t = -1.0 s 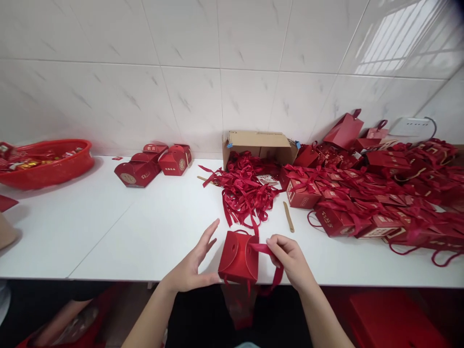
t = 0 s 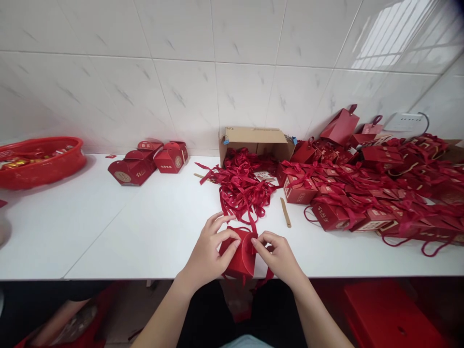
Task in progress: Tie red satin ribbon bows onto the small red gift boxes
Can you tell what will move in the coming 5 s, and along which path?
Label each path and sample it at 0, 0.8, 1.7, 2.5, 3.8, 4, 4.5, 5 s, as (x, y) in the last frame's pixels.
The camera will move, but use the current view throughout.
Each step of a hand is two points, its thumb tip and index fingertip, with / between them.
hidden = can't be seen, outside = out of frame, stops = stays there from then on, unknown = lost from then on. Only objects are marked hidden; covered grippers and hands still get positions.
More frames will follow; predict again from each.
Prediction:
red satin ribbon: (265, 267) (244, 238) (307, 277) (253, 266) (240, 246) (239, 246) (242, 244) (243, 242)
left hand: (235, 242)/(241, 243) (238, 230)/(244, 233) (230, 252)/(230, 235) (217, 244)/(217, 238) (223, 246)/(215, 258) (212, 241)/(203, 255) (217, 243)/(209, 251) (211, 245)/(204, 248)
right hand: (253, 239)/(256, 252) (243, 232)/(239, 234) (334, 214)/(309, 199) (222, 238)/(217, 218) (261, 249)/(265, 260) (275, 236)/(281, 254) (266, 243)/(275, 256) (269, 243)/(272, 248)

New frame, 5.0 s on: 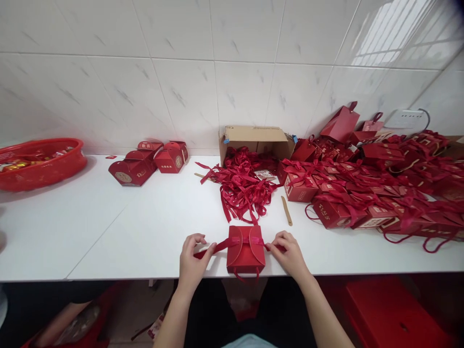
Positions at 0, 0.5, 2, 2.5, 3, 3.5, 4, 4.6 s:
red satin ribbon: (245, 242) (245, 242) (248, 239) (248, 239) (249, 211) (246, 224) (252, 231) (247, 217)
left hand: (213, 245)/(206, 248) (227, 268)/(232, 259) (224, 203)/(220, 198) (228, 205)/(225, 199) (247, 212)/(242, 207) (244, 216)/(243, 203) (246, 231)/(248, 211) (226, 227)/(230, 217)
right hand: (271, 242)/(274, 247) (265, 263)/(257, 253) (281, 199)/(282, 202) (285, 190)/(283, 197) (253, 218)/(248, 210) (259, 225)/(246, 229) (262, 230)/(251, 228) (280, 225)/(275, 222)

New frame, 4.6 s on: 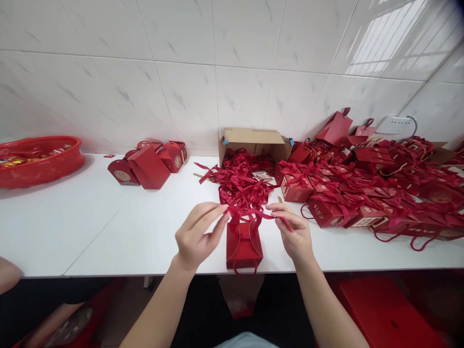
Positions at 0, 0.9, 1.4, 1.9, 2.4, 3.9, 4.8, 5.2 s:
red satin ribbon: (245, 213) (245, 239) (245, 238) (247, 237) (246, 238) (249, 232) (251, 223) (246, 229)
left hand: (224, 221)/(229, 212) (207, 241)/(207, 233) (232, 241)/(228, 229) (233, 233)/(220, 245) (236, 237)/(222, 243) (233, 229)/(229, 222) (252, 214)/(254, 212) (238, 235)/(236, 234)
right hand: (275, 220)/(271, 217) (289, 237)/(286, 224) (259, 239)/(258, 222) (260, 236)/(266, 246) (263, 233)/(269, 242) (254, 227)/(249, 233) (245, 237)/(242, 238) (247, 233)/(247, 233)

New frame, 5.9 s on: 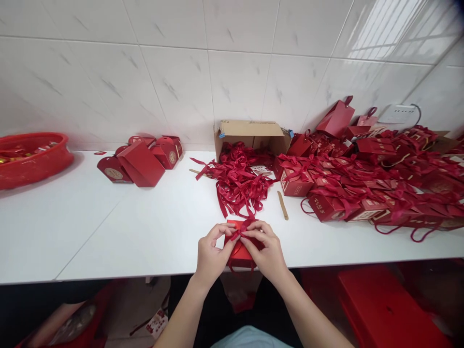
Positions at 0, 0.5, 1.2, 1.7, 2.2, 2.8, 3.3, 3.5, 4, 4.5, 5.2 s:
red satin ribbon: (240, 232) (241, 229) (241, 236) (239, 238) (238, 238) (236, 239) (235, 243) (234, 243) (235, 241) (240, 238) (242, 239)
left hand: (236, 236)/(231, 239) (235, 228)/(232, 228) (231, 231)/(235, 232) (230, 233)/(234, 235) (232, 236)/(235, 237) (229, 229)/(229, 233) (230, 238)/(229, 240) (233, 247)/(226, 247) (232, 235)/(227, 241) (238, 235)/(233, 244) (239, 237)/(234, 244)
right hand: (244, 238)/(240, 233) (243, 235)/(237, 241) (258, 235)/(251, 231) (253, 243)/(251, 228) (243, 231)/(238, 228) (250, 242)/(232, 247) (249, 242)/(231, 248) (251, 241)/(231, 249) (250, 241)/(234, 248) (248, 233)/(250, 233) (254, 232)/(260, 228)

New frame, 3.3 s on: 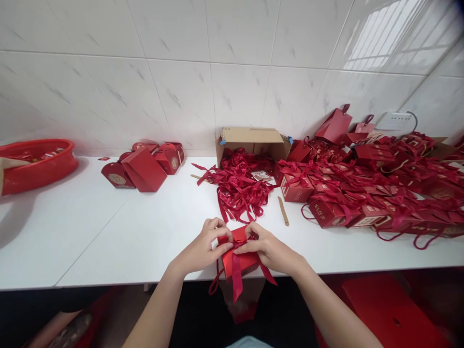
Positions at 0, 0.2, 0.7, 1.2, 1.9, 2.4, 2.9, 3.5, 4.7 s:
small red gift box with curved flaps: (239, 252) (238, 253) (238, 251) (239, 251) (240, 252) (243, 257) (290, 221) (307, 205) (305, 206)
red satin ribbon: (236, 248) (235, 249) (236, 246) (241, 244) (243, 245) (245, 252) (296, 212) (312, 195) (310, 196)
red gable-top gift box: (144, 170) (144, 170) (144, 170) (144, 170) (144, 170) (144, 170) (144, 170) (144, 170) (159, 192)
left hand: (231, 243)/(230, 246) (234, 253)/(227, 252) (233, 240)/(228, 246) (239, 240)/(234, 249) (240, 243)/(235, 250) (244, 250)/(239, 253) (241, 257)/(231, 230) (225, 265)/(216, 236) (157, 202)/(149, 200)
right hand: (250, 247)/(232, 254) (252, 247)/(232, 254) (251, 246)/(235, 254) (249, 239)/(251, 238) (255, 237)/(261, 234) (262, 276)/(258, 235) (295, 236)/(309, 208) (295, 211)/(330, 203) (283, 242)/(282, 239)

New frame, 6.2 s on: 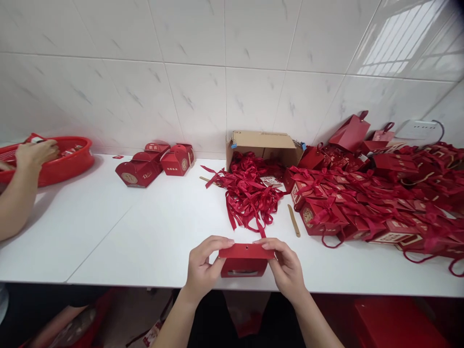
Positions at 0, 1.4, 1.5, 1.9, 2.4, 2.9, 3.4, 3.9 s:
red gable-top gift box: (245, 260) (242, 249) (245, 245) (247, 252) stops
tan handle strap: (205, 179) (195, 195) (205, 192) (205, 269) (231, 326) outside (237, 342) (238, 319)
left hand: (225, 250)/(233, 245) (215, 189)/(214, 187) (212, 193)/(210, 192) (207, 269)/(201, 279) (239, 321)/(222, 330) (247, 328)/(224, 324) (245, 313)/(238, 296) (238, 295)/(246, 294)
right hand: (269, 253)/(262, 248) (260, 237)/(262, 233) (263, 232)/(267, 225) (267, 257)/(270, 257) (237, 327)/(235, 316) (241, 339)/(239, 323) (236, 311)/(243, 303) (239, 303)/(242, 302)

